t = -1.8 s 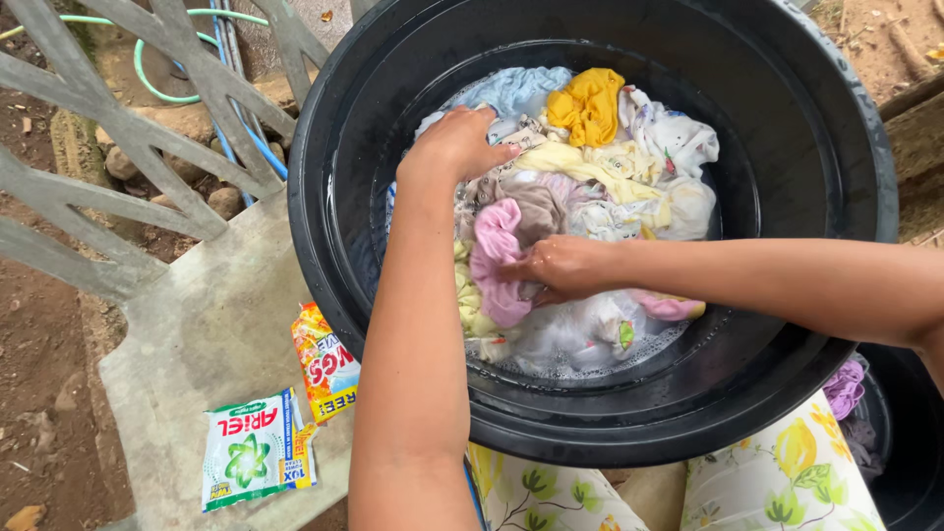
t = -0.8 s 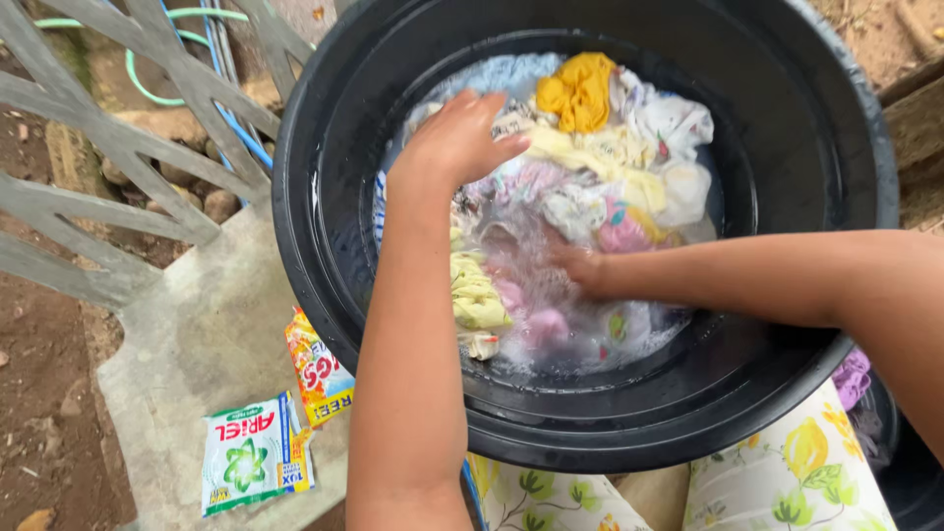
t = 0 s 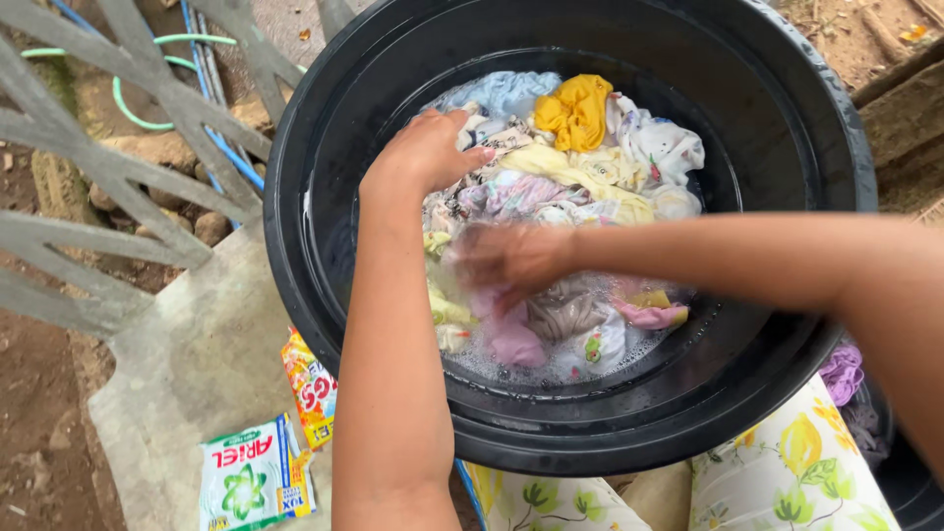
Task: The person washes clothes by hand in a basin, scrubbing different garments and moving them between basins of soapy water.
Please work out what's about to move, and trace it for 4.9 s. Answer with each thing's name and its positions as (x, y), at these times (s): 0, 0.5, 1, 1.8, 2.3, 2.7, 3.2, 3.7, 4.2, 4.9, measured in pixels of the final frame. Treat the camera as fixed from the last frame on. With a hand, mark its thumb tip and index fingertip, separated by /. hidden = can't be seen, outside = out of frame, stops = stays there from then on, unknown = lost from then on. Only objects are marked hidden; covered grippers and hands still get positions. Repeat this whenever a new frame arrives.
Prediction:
tan garment: hidden hidden hidden (784, 400) (784, 400) (714, 393) (771, 367) (790, 280) (738, 291) (768, 288)
white and yellow floral garment: hidden hidden hidden hidden hidden hidden hidden hidden (701, 364) (777, 341)
small purple garment: hidden hidden hidden hidden (782, 340) (752, 344) stops
red and white striped garment: hidden hidden hidden (716, 306) (716, 306) (716, 306) (716, 306) (734, 295) (693, 339) (693, 339)
left hand: (491, 158)/(465, 111) (500, 151)/(473, 103) (505, 166)/(479, 133) (645, 93)/(634, 36) (908, 307)/(905, 266) (811, 326)/(811, 300) (799, 325)/(795, 298) (761, 288)/(762, 242) (743, 293)/(729, 282) (763, 299)/(733, 260)
right hand: (499, 317)/(450, 290) (525, 254)/(505, 217) (539, 183)/(526, 128) (852, 145)/(889, 55) (826, 321)/(821, 319) (687, 412)/(700, 384) (771, 357)/(765, 359) (772, 276)/(760, 278) (665, 348)/(679, 341) (787, 330)/(782, 343)

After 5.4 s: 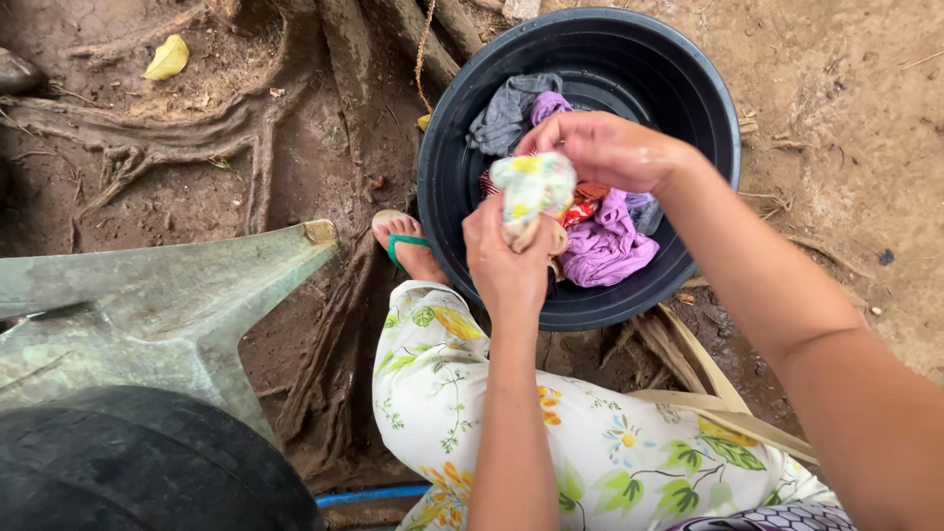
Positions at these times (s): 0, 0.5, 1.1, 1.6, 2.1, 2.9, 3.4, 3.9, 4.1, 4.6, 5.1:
tan garment: (534, 236) (510, 235) (495, 241) (478, 233) (481, 234) (484, 237) outside hidden hidden outside outside
white and yellow floral garment: (534, 186) (477, 186) (459, 191) (438, 188) (444, 189) (440, 188) (319, 364) (278, 431) (269, 445) (255, 469) (255, 469)
orange and white striped garment: hidden hidden hidden (568, 195) (527, 183) (585, 197) (861, 188) hidden hidden outside outside
teal garment: (537, 200) (537, 200) (537, 200) (537, 200) (537, 200) (537, 186) hidden outside outside outside outside
black garment: (537, 280) (537, 280) (534, 287) (535, 126) (570, 100) (570, 100) (570, 100) (570, 100) hidden hidden hidden
left hand: (547, 213)/(510, 193) (502, 208)/(469, 200) (476, 214)/(448, 210) (454, 207)/(426, 201) (459, 209)/(434, 206) (459, 218)/(431, 208) outside unknown
right hand: (569, 144)/(557, 161) (537, 293)/(544, 259) (551, 298)/(553, 278) (570, 146)/(572, 171) (548, 184)/(546, 168) (559, 178)/(549, 170) unknown

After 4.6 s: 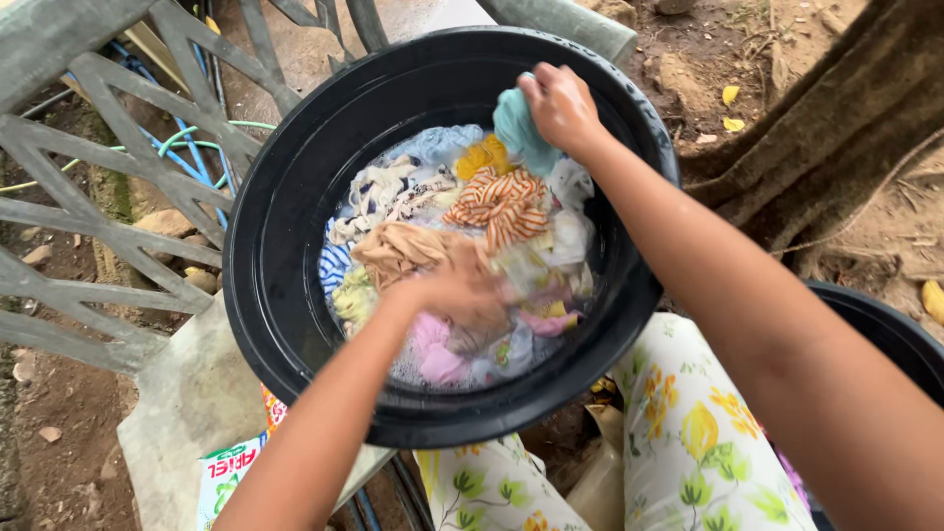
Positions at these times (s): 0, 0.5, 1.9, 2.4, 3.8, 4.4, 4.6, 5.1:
tan garment: (404, 251) (404, 251) (404, 251) (404, 251) (404, 251) (376, 300) (338, 263) (338, 263)
teal garment: (522, 130) (502, 159) (351, 237) stops
left hand: (481, 326)/(517, 293) (472, 307)/(492, 256) (396, 215)/(362, 191) (394, 218)/(370, 193) (363, 197)/(341, 172) (380, 194)/(357, 169) (371, 198)/(351, 176) (370, 197)/(349, 176)
right hand: (521, 79)/(534, 85) (490, 149)/(485, 136) (463, 272)/(463, 264) (451, 311)/(413, 304) (413, 293)/(391, 265) (448, 357)/(404, 338) (444, 312)/(414, 299) (450, 198)/(436, 152)

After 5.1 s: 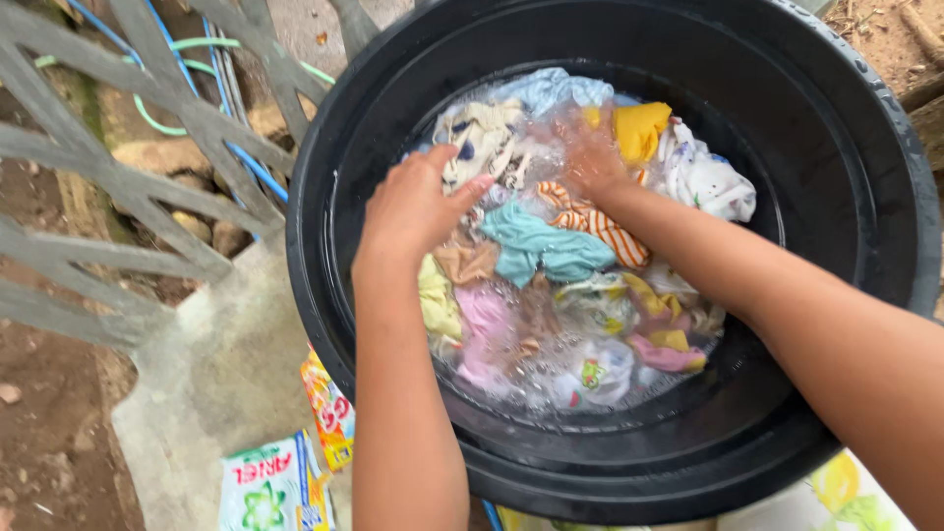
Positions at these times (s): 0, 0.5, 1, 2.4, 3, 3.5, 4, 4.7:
tan garment: (494, 280) (494, 280) (494, 280) (494, 280) (519, 251) (553, 185) (422, 195) (533, 289)
teal garment: (543, 246) (558, 265) (585, 128) (562, 158) stops
left hand: (491, 182)/(451, 147) (498, 213)/(481, 167) (499, 147)/(515, 128) (459, 173)/(424, 156) (459, 127)/(463, 150) (457, 127)/(471, 121) (388, 126)/(394, 109) (479, 166)/(477, 156)
right hand: (531, 181)/(524, 122) (513, 232)/(519, 217) (607, 29)/(587, 41) (527, 300)/(474, 258) (519, 143)/(491, 163) (613, 60)/(589, 69) (476, 347)/(423, 282) (542, 266)/(534, 261)

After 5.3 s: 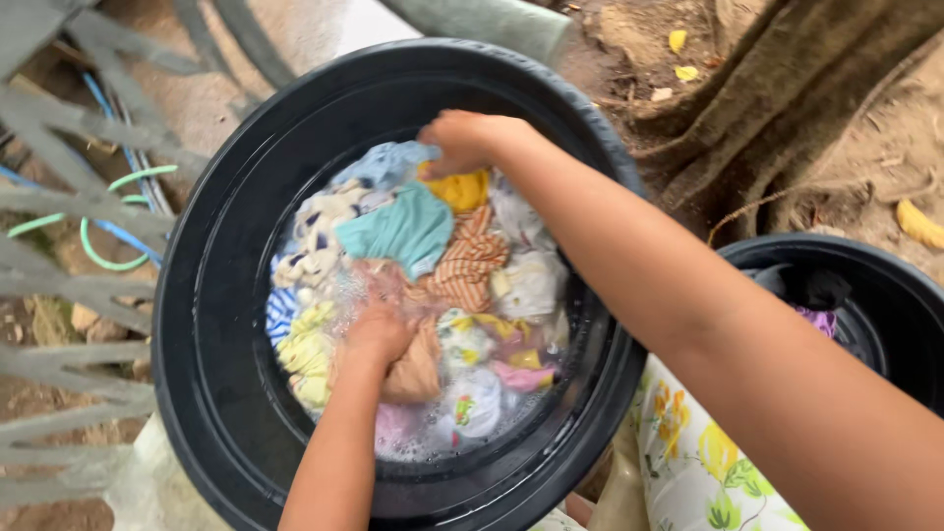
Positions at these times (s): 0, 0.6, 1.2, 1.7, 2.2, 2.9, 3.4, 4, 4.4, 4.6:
tan garment: (401, 339) (279, 271) stops
coral red garment: hidden (737, 346) (737, 346) (737, 346) (683, 320) (738, 306) (738, 306) (751, 280) (774, 258) (763, 222)
black and white striped garment: hidden hidden (719, 301) (719, 301) (689, 319) (661, 336) (692, 306) (709, 306) (720, 307) (728, 307)
left hand: (433, 304)/(395, 266) (495, 297)/(473, 249) (410, 222)/(386, 194) (786, 117)/(801, 77) (772, 232)/(765, 213) (773, 228)/(758, 211) (773, 225)/(754, 211) (765, 243)/(751, 220) (752, 241)/(753, 237) (748, 239)/(750, 231)
right hand: (430, 185)/(426, 147) (379, 142)/(385, 101) (498, 83)/(509, 63) (776, 226)/(781, 221) (662, 311)/(662, 301) (668, 345)/(670, 330) (712, 327)/(712, 324) (743, 292)/(725, 286) (813, 256)/(781, 259) (808, 342)/(812, 345)

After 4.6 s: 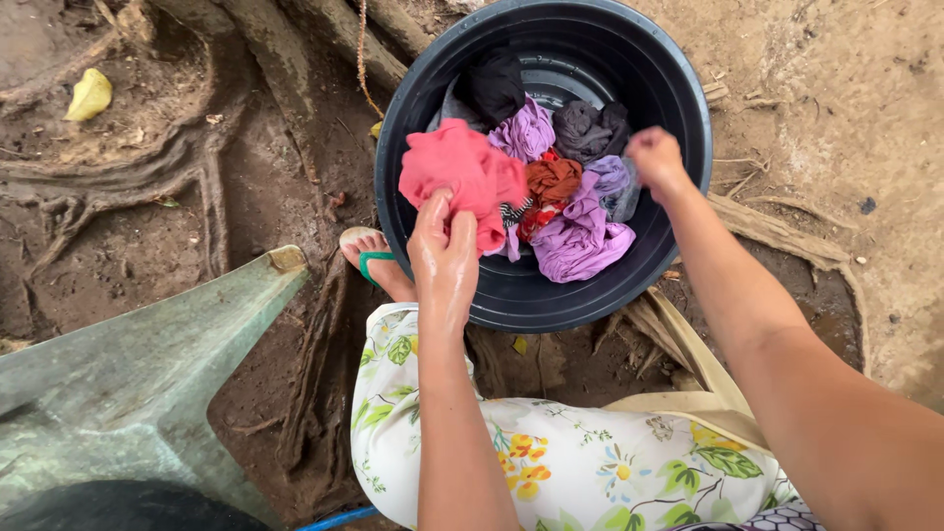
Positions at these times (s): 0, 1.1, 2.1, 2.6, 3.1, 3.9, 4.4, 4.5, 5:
coral red garment: (459, 177) (461, 218) hidden outside outside outside stops
lavender garment: (608, 174) (560, 135) hidden outside outside stops
gray underwear with tiger print: (627, 192) (531, 80) hidden outside outside hidden hidden hidden outside
left hand: (462, 213)/(458, 190) (439, 245)/(438, 227) unknown
right hand: (618, 151)/(624, 144) (634, 119)/(601, 79) unknown

